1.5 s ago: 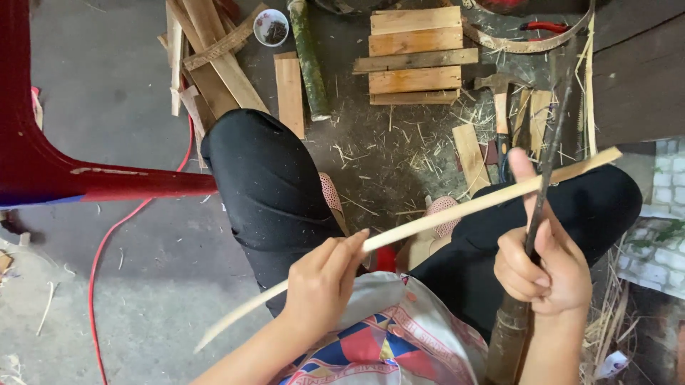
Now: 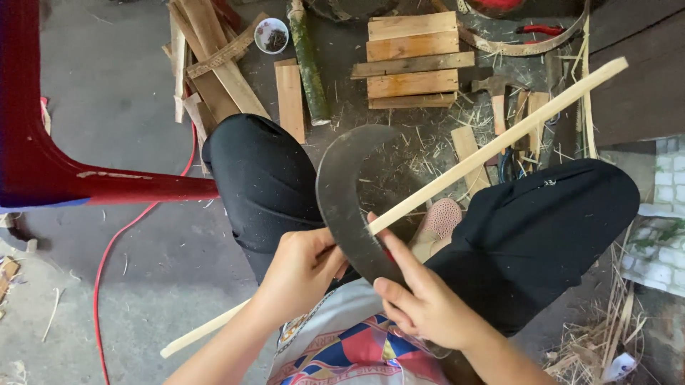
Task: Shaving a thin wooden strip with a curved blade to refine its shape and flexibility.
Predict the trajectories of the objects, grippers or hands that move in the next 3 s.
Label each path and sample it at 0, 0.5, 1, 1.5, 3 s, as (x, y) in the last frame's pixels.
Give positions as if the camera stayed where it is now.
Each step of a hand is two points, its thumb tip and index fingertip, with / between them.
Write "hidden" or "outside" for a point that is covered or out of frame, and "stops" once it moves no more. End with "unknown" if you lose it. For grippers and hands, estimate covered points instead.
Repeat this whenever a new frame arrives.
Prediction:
long thin pale wooden strip: (391, 216) (425, 242) (325, 229) (402, 212) hidden
curved billhook knife with wooden handle: (380, 269) (346, 297) (475, 236) (404, 255) (414, 227)
left hand: (346, 242)/(336, 272) (316, 275)/(289, 294) (304, 245)/(318, 258) (365, 240)/(373, 230) unknown
right hand: (375, 280)/(370, 226) (357, 317)/(338, 251) (483, 261)/(490, 208) (402, 260)/(396, 208) (385, 179)/(389, 176)

